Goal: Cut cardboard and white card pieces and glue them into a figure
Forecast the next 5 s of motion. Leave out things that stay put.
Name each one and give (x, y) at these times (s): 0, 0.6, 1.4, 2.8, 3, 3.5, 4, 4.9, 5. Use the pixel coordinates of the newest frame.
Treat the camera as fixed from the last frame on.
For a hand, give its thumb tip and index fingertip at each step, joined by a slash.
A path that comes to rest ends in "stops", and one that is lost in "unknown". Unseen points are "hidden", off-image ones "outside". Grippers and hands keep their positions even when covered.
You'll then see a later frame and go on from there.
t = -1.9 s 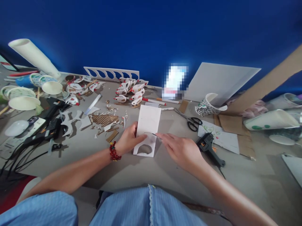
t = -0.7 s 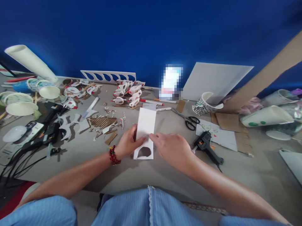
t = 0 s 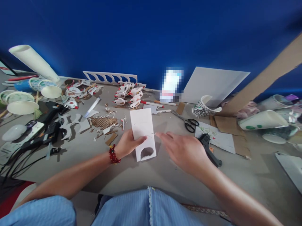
white foam card strip with round cutout: (143, 132) (144, 132) (144, 133) (142, 131) (142, 131) (142, 130) (139, 127) stops
right hand: (169, 143)/(159, 135) (165, 144)/(156, 137) (163, 144)/(157, 142) (165, 143)/(158, 137) (165, 142)/(158, 138) (166, 140)/(160, 138) (163, 140)/(157, 135) stops

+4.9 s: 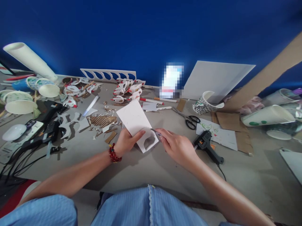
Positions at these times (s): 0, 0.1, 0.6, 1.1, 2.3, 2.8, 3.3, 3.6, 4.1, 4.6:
white foam card strip with round cutout: (138, 126) (138, 126) (138, 126) (138, 127) (144, 138) (144, 153) (147, 150) stops
pale lilac craft knife: (158, 134) (158, 134) hidden hidden (175, 128) (163, 132) (162, 136) (161, 138) (159, 138) (158, 138)
right hand: (163, 137)/(156, 132) (163, 137)/(156, 132) (163, 138)/(157, 132) (161, 136)/(157, 134) (170, 133)/(165, 124) (162, 135)/(153, 129) (169, 136)/(161, 130) (168, 143)/(160, 136) (170, 146)/(161, 137) (172, 146)/(162, 139)

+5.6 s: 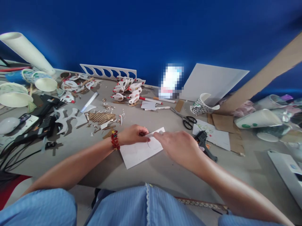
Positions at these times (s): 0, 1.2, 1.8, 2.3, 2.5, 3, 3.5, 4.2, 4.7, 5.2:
left hand: (151, 140)/(143, 140) (151, 139)/(143, 140) (151, 139)/(141, 139) (150, 137)/(143, 138) (151, 134)/(147, 135) stops
right hand: (167, 141)/(160, 140) (167, 141)/(160, 141) (169, 142)/(162, 142) (180, 138)/(169, 134) (172, 136)/(163, 128) (167, 138)/(159, 132) (165, 138)/(158, 133) (165, 138)/(158, 133) (165, 138)/(159, 134) (166, 137)/(160, 136)

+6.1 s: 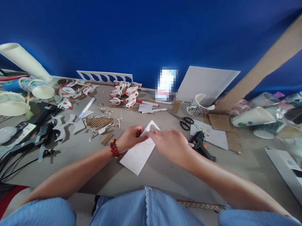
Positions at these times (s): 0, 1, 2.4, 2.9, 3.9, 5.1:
white foam card strip with round cutout: (141, 148) (143, 145) (142, 146) (142, 145) (142, 148) (147, 138)
pale lilac craft knife: hidden (157, 135) hidden hidden hidden (189, 125)
left hand: (149, 136)/(142, 137) (149, 134)/(145, 135) (149, 135)/(144, 136) (149, 135)/(144, 136) (150, 137)/(145, 137) (146, 128)/(146, 125)
right hand: (162, 139)/(156, 138) (163, 139)/(158, 134) (163, 138)/(158, 138) (169, 139)/(163, 139) (167, 139)/(161, 141) (154, 126)/(151, 126)

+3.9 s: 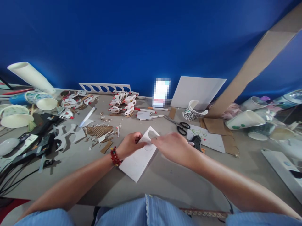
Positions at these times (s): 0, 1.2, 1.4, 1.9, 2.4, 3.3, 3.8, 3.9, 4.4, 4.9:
white foam card strip with round cutout: (141, 154) (145, 146) (147, 146) (146, 146) (144, 147) (144, 151) (142, 153) (142, 152) (145, 153) (147, 148)
small white card disc: hidden hidden hidden hidden (144, 139) (144, 142) (142, 139) (142, 140) (144, 141) (158, 129)
left hand: (148, 143)/(144, 144) (144, 134)/(144, 131) (146, 138)/(146, 132) (146, 139)/(148, 133) (146, 137)/(147, 135) (145, 139)/(147, 137) (140, 132)/(144, 134) (140, 132)/(144, 135) (141, 130)/(146, 138) (143, 134)/(147, 141)
right hand: (164, 145)/(159, 147) (151, 132)/(149, 132) (154, 133)/(152, 134) (155, 135)/(153, 136) (152, 137)/(152, 141) (153, 137)/(154, 143) (149, 146)/(149, 132) (149, 146)/(145, 135) (151, 144)/(145, 140) (161, 130)/(159, 131)

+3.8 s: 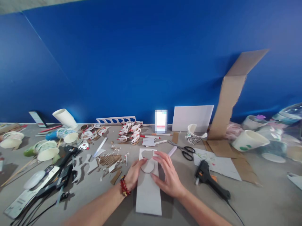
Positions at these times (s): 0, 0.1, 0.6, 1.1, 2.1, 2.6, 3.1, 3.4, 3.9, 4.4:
white foam card strip with round cutout: (148, 180) (148, 179) (150, 180) (152, 176) (153, 173) (153, 172) (151, 177) stops
small white card disc: (148, 166) (148, 167) (149, 168) (161, 156) (172, 156) (172, 157) (156, 155) (152, 157) stops
black-handled scissors: (182, 149) (182, 149) (182, 149) (182, 149) (182, 149) (182, 149) (182, 149) (180, 146) (189, 145) (169, 167)
left hand: (146, 159)/(149, 162) (146, 159)/(149, 162) (146, 157)/(152, 165) (148, 161)/(152, 168) unknown
right hand: (155, 173)/(153, 159) (155, 174)/(150, 162) (156, 171)/(150, 168) (164, 156)/(163, 158) (175, 157)/(173, 157) (175, 158)/(174, 161) (162, 169)/(159, 162) (186, 153)/(186, 151) (197, 148)/(196, 147) (168, 172)/(165, 173)

